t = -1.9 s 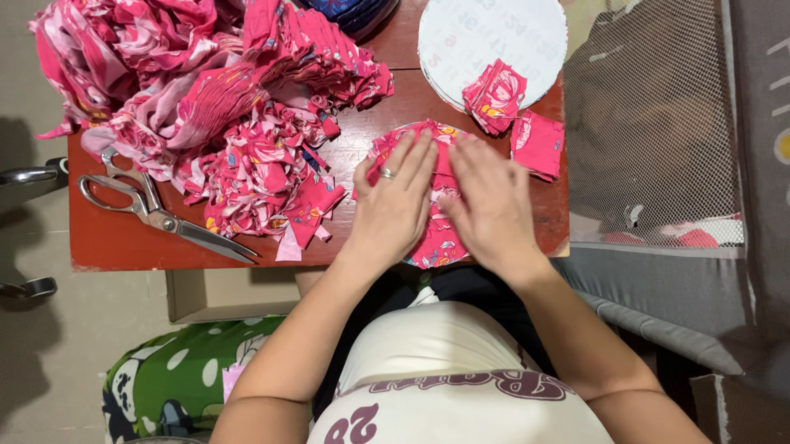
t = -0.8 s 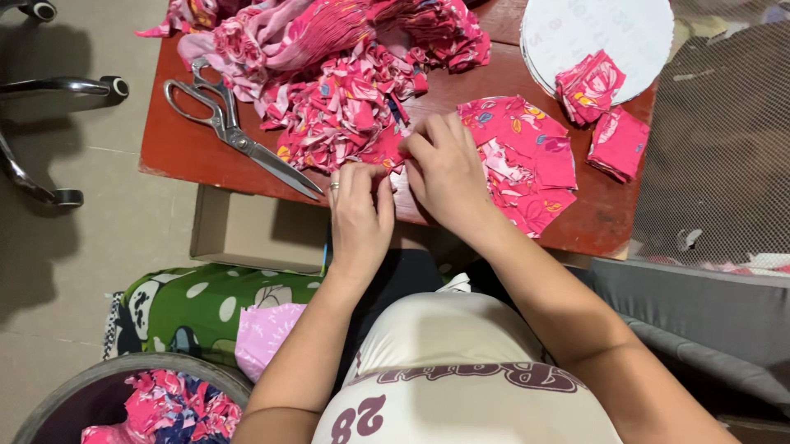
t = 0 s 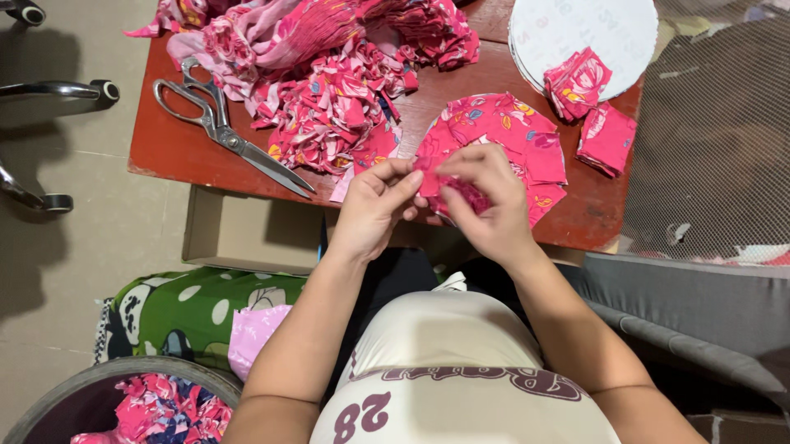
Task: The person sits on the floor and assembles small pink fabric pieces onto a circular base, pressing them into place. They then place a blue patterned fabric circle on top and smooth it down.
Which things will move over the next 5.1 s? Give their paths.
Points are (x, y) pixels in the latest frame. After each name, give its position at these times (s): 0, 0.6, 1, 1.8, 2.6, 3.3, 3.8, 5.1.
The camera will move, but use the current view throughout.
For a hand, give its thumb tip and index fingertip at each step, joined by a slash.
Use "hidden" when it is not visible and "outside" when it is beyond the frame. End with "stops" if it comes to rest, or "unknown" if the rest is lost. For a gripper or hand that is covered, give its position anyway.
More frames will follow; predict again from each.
small pink fabric scrap: (442, 185) (454, 192) (466, 174) (448, 154) stops
pink fabric scrap with pale underside: hidden (373, 151) (373, 151) (373, 151) (373, 151) (359, 157) stops
left hand: (415, 174)/(420, 171) (448, 212)/(447, 189) (455, 183)/(446, 183) (444, 171)/(429, 180) (379, 184)/(362, 178) (355, 174)/(343, 161) (357, 168)/(349, 156) (358, 164)/(349, 159)
right hand: (443, 190)/(438, 171) (462, 213)/(466, 201) (477, 163)/(485, 135) (458, 141)/(471, 108) (417, 192)/(426, 144) (365, 158)/(372, 154) stops

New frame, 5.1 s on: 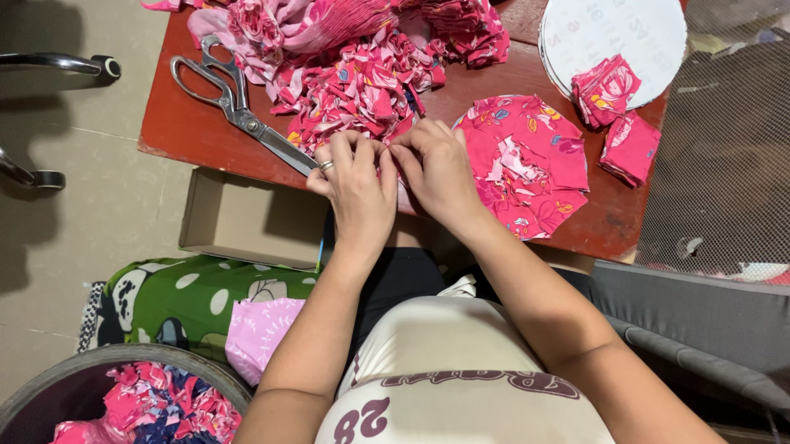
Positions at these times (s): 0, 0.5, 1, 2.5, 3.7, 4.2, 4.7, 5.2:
pink fabric scrap with pale underside: (390, 148) (400, 146) (437, 127) (498, 191) (505, 182) stops
left hand: (389, 156)/(380, 149) (387, 156)/(379, 149) (410, 173)/(401, 142) (488, 181)/(473, 181) (493, 239)/(504, 183) (393, 164)/(382, 152) (394, 160)/(389, 151) (393, 152)/(384, 146)
right hand: (395, 149)/(398, 148) (415, 139)/(417, 141) (454, 122)/(452, 126) (513, 191)/(539, 156) (494, 235)/(516, 186) (407, 159)/(414, 149) (407, 147)/(411, 143) (423, 138)/(426, 136)

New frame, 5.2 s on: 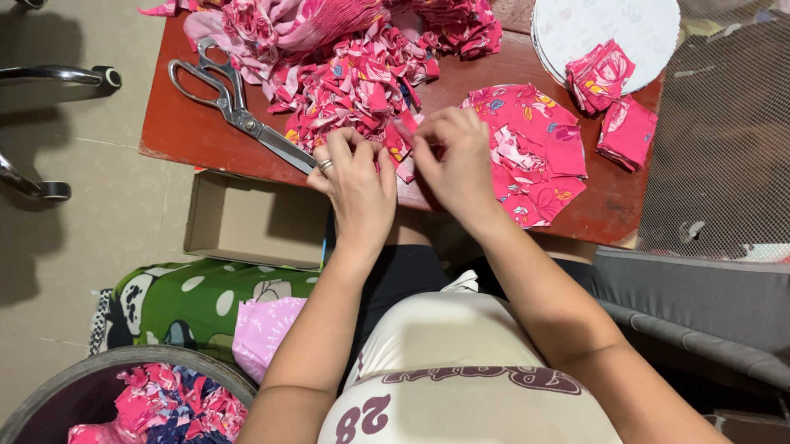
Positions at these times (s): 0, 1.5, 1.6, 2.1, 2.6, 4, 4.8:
pink fabric scrap with blue leaf print: (405, 133) (556, 161) (570, 179) (543, 198) (541, 199) (534, 194) hidden
pink fabric strip with orange print: (395, 148) (395, 148) (395, 148) (395, 148) (395, 148) (415, 148) (527, 173)
left hand: (388, 155)/(379, 149) (542, 170)/(542, 160) (553, 182)/(553, 172) (531, 200)/(517, 198) (525, 201)/(502, 206) (421, 179)/(419, 174) (537, 155)/(542, 126)
right hand: (418, 140)/(421, 138) (557, 176)/(551, 143) (565, 190)/(557, 160) (551, 197)/(552, 195) (551, 188)/(570, 181) (438, 163)/(440, 156) (557, 165)/(567, 124)

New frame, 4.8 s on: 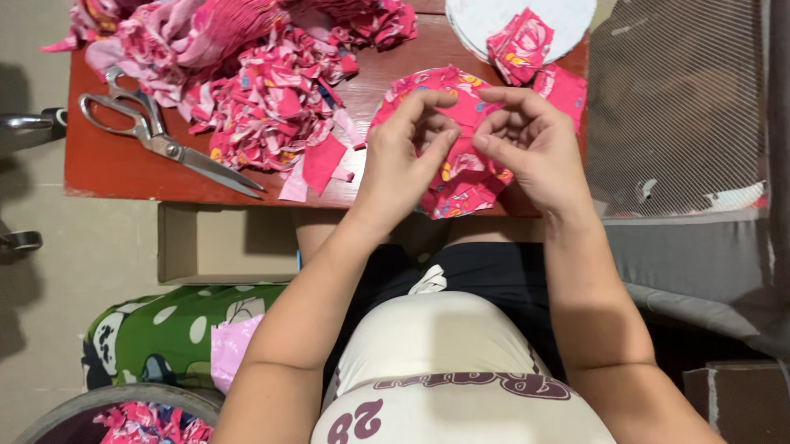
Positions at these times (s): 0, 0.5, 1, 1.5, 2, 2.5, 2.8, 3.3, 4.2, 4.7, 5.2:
pink fabric strip with orange print: (464, 150) (479, 164) (473, 153) (470, 155) (468, 157) hidden hidden hidden hidden hidden hidden
pink fabric patch with yellow print: hidden hidden hidden hidden hidden hidden hidden outside (362, 79) (415, 143) (409, 129)
left hand: (451, 132)/(450, 101) (465, 164)/(463, 141) (458, 152)/(449, 132) (475, 197)/(474, 149) (467, 208)/(456, 156) (436, 191)/(420, 146) (356, 129)/(346, 96) (305, 68)/(282, 18) (399, 84)/(426, 70) (423, 148)/(418, 146) (413, 137)/(396, 146)
right hand: (477, 139)/(481, 95) (492, 145)/(492, 109) (480, 127)/(488, 94) (468, 190)/(480, 128) (453, 210)/(467, 136) (433, 155)/(433, 113) (349, 52)/(346, 39) outside (433, 67)/(414, 69) (449, 133)/(448, 124) (442, 129)/(456, 129)

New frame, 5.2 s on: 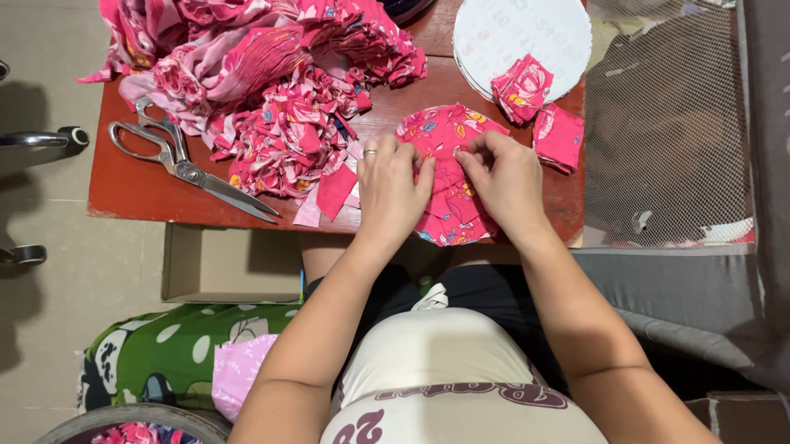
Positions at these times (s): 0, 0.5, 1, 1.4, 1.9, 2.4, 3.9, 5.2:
pink fabric patch with yellow print: (443, 160) (443, 161) (458, 164) (483, 183) stops
left hand: (432, 160)/(415, 168) (432, 160)/(413, 169) (460, 206)/(446, 158) (462, 219)/(451, 162) (449, 190)/(445, 139) (454, 190)/(447, 138) (419, 61)/(394, 24) (430, 58)/(405, 15)
right hand: (459, 153)/(472, 153) (460, 156)/(474, 154) (477, 155)/(484, 148) (443, 214)/(460, 149) (441, 205)/(460, 140) (439, 206)/(462, 139) (424, 6)/(425, 4) outside

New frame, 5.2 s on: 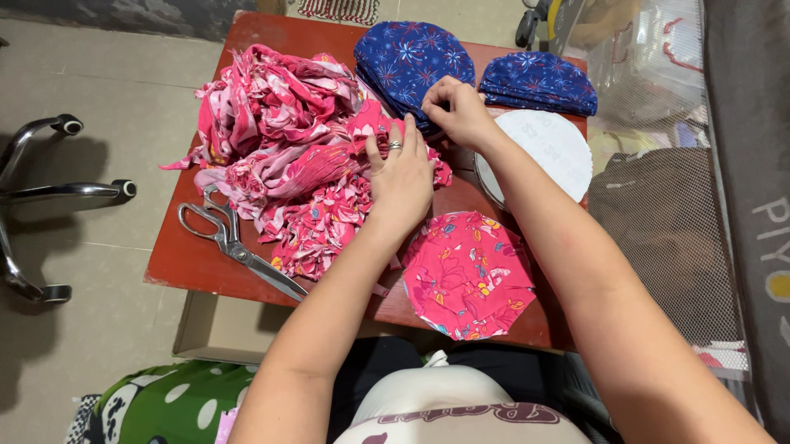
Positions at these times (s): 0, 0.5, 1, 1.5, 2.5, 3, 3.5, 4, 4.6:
blue fireworks-print fabric circle: (413, 64) (414, 66) (413, 65) (416, 68) (504, 102) (500, 212) (483, 213) (483, 193) (466, 259)
left hand: (429, 161)/(413, 129) (430, 150)/(420, 130) (425, 143)/(420, 115) (440, 141)/(422, 112) (480, 86)/(467, 61) (479, 217)/(479, 199) (430, 206)/(424, 197) (424, 172)/(430, 172) (422, 280)/(421, 273)
right hand: (424, 109)/(429, 112) (428, 103)/(430, 104) (433, 98)/(432, 100) (433, 96)/(436, 95) (519, 53)/(518, 51) (520, 146)/(515, 145) (544, 170)/(543, 165) (552, 162)/(546, 158) (521, 266)/(516, 265)

